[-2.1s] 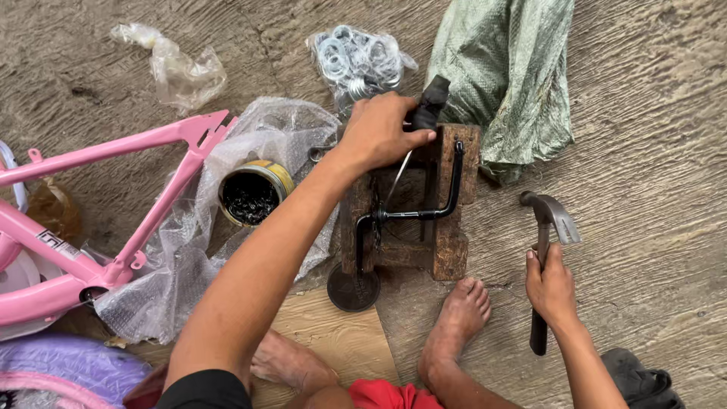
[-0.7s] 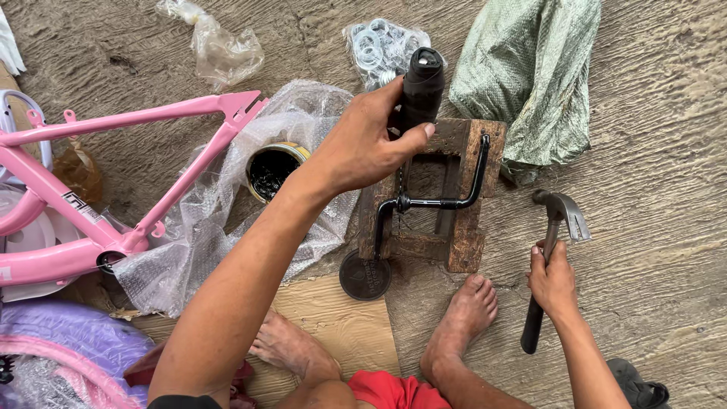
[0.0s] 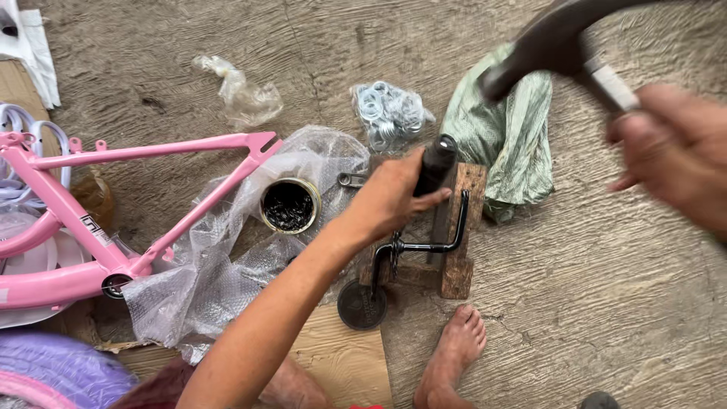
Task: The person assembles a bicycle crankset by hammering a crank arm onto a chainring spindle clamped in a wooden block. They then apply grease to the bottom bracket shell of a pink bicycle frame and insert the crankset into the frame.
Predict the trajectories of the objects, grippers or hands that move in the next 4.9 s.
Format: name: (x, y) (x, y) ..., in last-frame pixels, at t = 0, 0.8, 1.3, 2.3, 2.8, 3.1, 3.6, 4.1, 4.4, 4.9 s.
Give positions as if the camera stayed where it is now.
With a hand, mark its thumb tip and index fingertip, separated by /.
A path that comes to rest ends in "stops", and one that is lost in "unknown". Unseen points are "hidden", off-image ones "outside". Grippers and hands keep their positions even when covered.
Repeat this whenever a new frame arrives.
claw hammer: (608, 85) (537, 152) (538, 145) (532, 153) (536, 155) (539, 156) (606, 220) (513, 275) (510, 273) (515, 265)
black-handled screwdriver: (432, 173) (426, 187) (428, 188) (427, 191) (428, 189) (429, 215) (330, 162) (340, 258) (345, 235) (349, 230)
left hand: (449, 192)/(429, 162) (443, 204)/(427, 173) (443, 204)/(422, 178) (443, 205)/(422, 179) (441, 205)/(421, 179) (444, 225)/(428, 195) (365, 183)/(351, 162) (344, 267)/(323, 259) (348, 267)/(325, 250) (390, 272)/(374, 275)
right hand: (627, 132)/(618, 148) (569, 183)/(570, 190) (566, 180)/(564, 189) (560, 188)/(548, 180) (568, 164)/(559, 147) (557, 179)/(551, 158) (595, 222)/(598, 204) (513, 285)/(520, 270) (510, 282)/(519, 276) (415, 271)/(413, 257)

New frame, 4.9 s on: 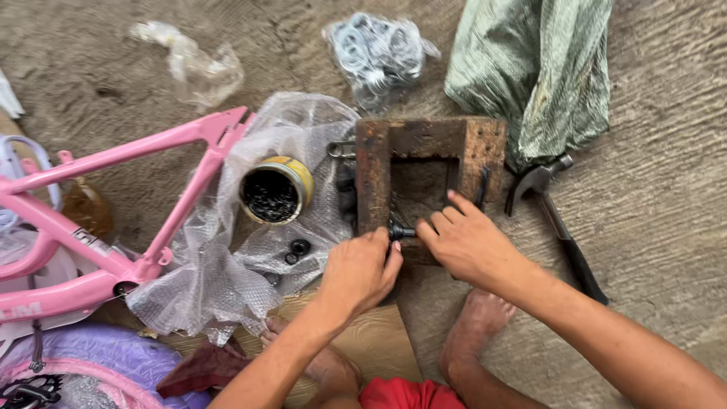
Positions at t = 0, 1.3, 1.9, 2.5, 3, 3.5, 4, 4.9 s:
black crankset with chainring: (406, 232) (385, 282) (373, 283) (384, 284) (421, 244) (412, 233) (404, 208) (400, 210)
left hand: (400, 245)/(383, 248) (367, 330)/(365, 245) (397, 322)/(380, 241) (405, 342)/(376, 242) (382, 280)/(384, 253) (382, 236)/(377, 207) (371, 202)/(362, 190) (364, 236)/(372, 203)
right hand: (430, 241)/(426, 225) (419, 277)/(422, 292) (416, 284)/(423, 287) (435, 268)/(423, 274) (441, 233)/(446, 253) (464, 195)/(443, 202) (494, 203)/(490, 174) (473, 184)/(470, 157)

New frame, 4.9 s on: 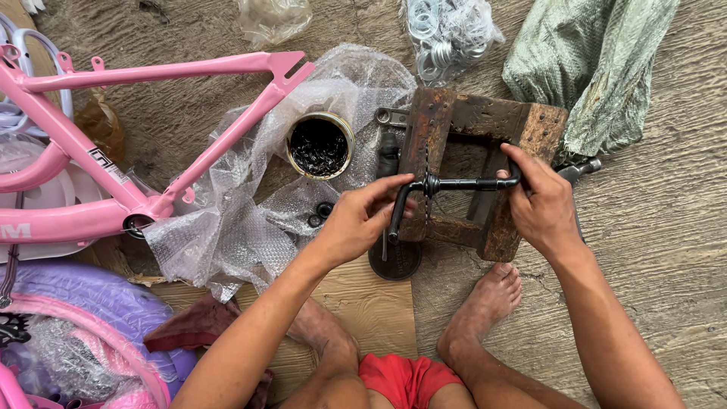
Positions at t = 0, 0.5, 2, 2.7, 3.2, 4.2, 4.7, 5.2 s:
black crankset with chainring: (445, 184) (432, 187) (439, 207) (417, 248) (403, 236) (356, 282) stops
light pink bicycle frame: (116, 184) (116, 184) (116, 184) (116, 184) (116, 184) (116, 184) (124, 172) (68, 154)
left hand: (396, 209)/(410, 177) (395, 182)/(387, 183) (395, 239)/(392, 223) (418, 233)/(406, 202) (401, 242)/(387, 207) (259, 234)/(263, 228) (116, 179)/(127, 182) (61, 199)/(66, 189)
right hand: (504, 175)/(504, 149) (483, 194)/(490, 191) (455, 225)/(459, 220) (439, 257)/(439, 253) (440, 253)/(428, 239) (403, 327)/(376, 298) (405, 295)/(385, 270) (425, 274)/(404, 244)

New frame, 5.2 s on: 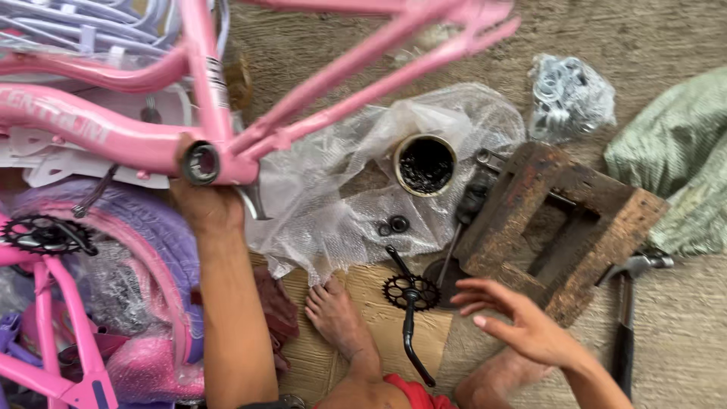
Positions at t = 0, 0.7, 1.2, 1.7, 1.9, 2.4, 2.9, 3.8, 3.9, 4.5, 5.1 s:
light pink bicycle frame: (214, 108) (525, 249) (631, 264) (592, 252) (587, 245) (595, 245) (574, 242) (597, 245) stops
ball bearing ring: (202, 162) (202, 162) (202, 162) (202, 162) (202, 162) (529, 244) hidden hidden hidden (344, 222) (344, 222)
left hand: (184, 143)/(186, 135) (456, 291)/(445, 254) (581, 304)/(531, 171) (557, 235)/(534, 189) (537, 222)/(521, 193) (516, 262)/(526, 251) (471, 258)/(469, 240) (391, 215)/(385, 196) (387, 223)/(381, 209) (401, 227)/(399, 218) (404, 229)/(402, 220)
right hand: (476, 319)/(459, 284) (626, 323)/(693, 270) (726, 355)/(721, 331) (667, 366)/(661, 350) (645, 360)/(638, 346) (637, 353)/(630, 339) (644, 336)/(675, 324) (494, 206)/(468, 177) (478, 195)/(448, 171) (521, 181)/(482, 157) (462, 193)/(436, 169)

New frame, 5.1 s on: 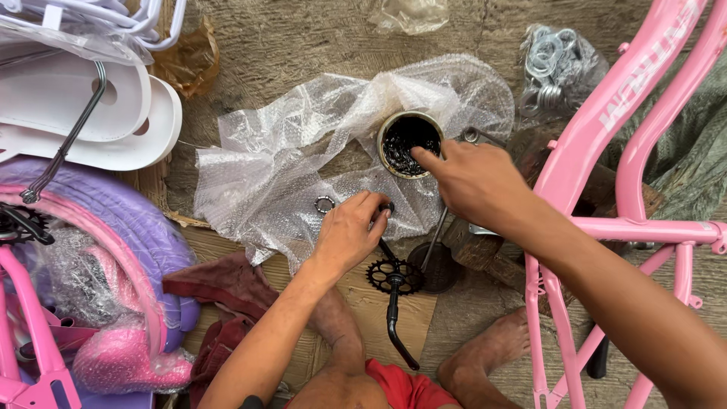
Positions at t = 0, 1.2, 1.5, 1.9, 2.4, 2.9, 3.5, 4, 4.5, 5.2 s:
light pink bicycle frame: (579, 227) (579, 227) (579, 227) (579, 227) (579, 227) (579, 227) (579, 227) (608, 232) stops
left hand: (387, 212)/(386, 202) (387, 210)/(385, 200) (386, 210)/(384, 200) (385, 209)/(383, 199) (386, 208)/(383, 200) (386, 207)/(385, 198) (393, 211)/(392, 200) (509, 259)/(518, 204) (529, 258)/(546, 205) (529, 259)/(542, 215)
right hand: (448, 175)/(421, 149) (486, 170)/(456, 129) (448, 170)/(424, 141) (445, 179)/(424, 152) (431, 193)/(408, 167) (435, 182)/(415, 153) (519, 195)/(508, 151) (588, 274)/(578, 238) (578, 272)/(552, 231) (562, 276)/(553, 237)

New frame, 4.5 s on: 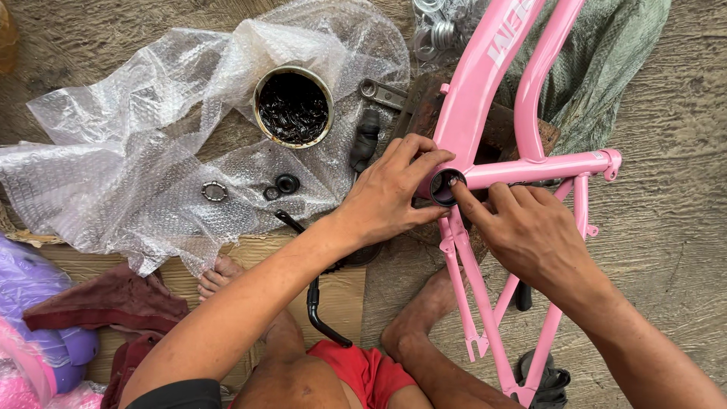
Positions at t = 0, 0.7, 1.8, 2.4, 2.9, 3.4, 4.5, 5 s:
left hand: (441, 213)/(449, 154) (442, 213)/(447, 166) stops
right hand: (488, 218)/(460, 181) (475, 225)/(463, 187) (466, 221)/(457, 202) (505, 203)/(472, 184) (500, 214)/(471, 191) (478, 238)/(466, 198) (486, 227)/(467, 190) (450, 216)/(452, 191)

